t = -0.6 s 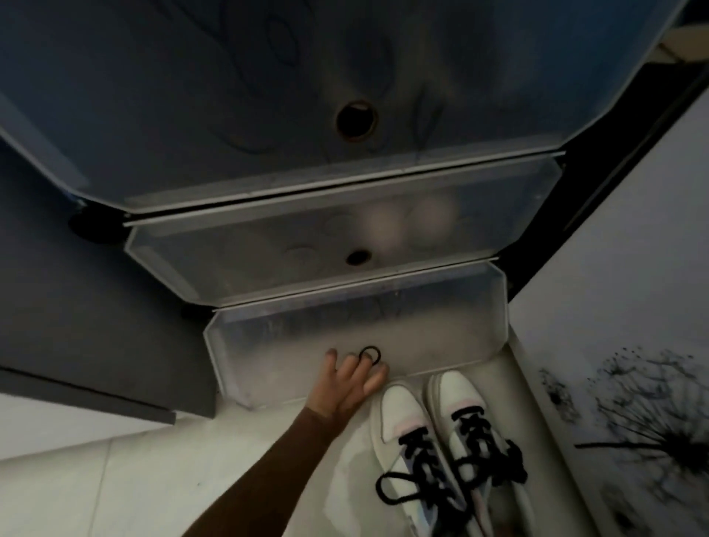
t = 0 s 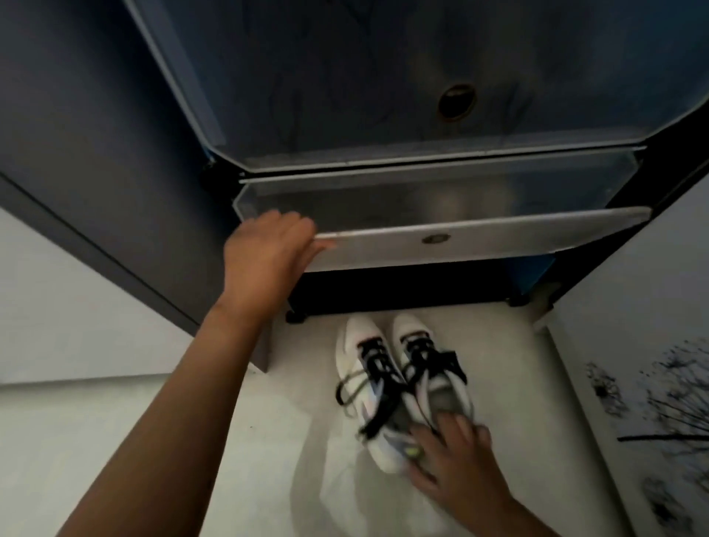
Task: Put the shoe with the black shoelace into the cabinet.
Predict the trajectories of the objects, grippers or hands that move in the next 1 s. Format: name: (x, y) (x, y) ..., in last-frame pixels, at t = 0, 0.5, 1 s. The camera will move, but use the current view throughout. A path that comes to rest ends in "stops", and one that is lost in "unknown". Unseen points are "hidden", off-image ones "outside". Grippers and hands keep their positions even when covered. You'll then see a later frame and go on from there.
translucent plastic cabinet door with ring hole: hidden (435, 229) (434, 295)

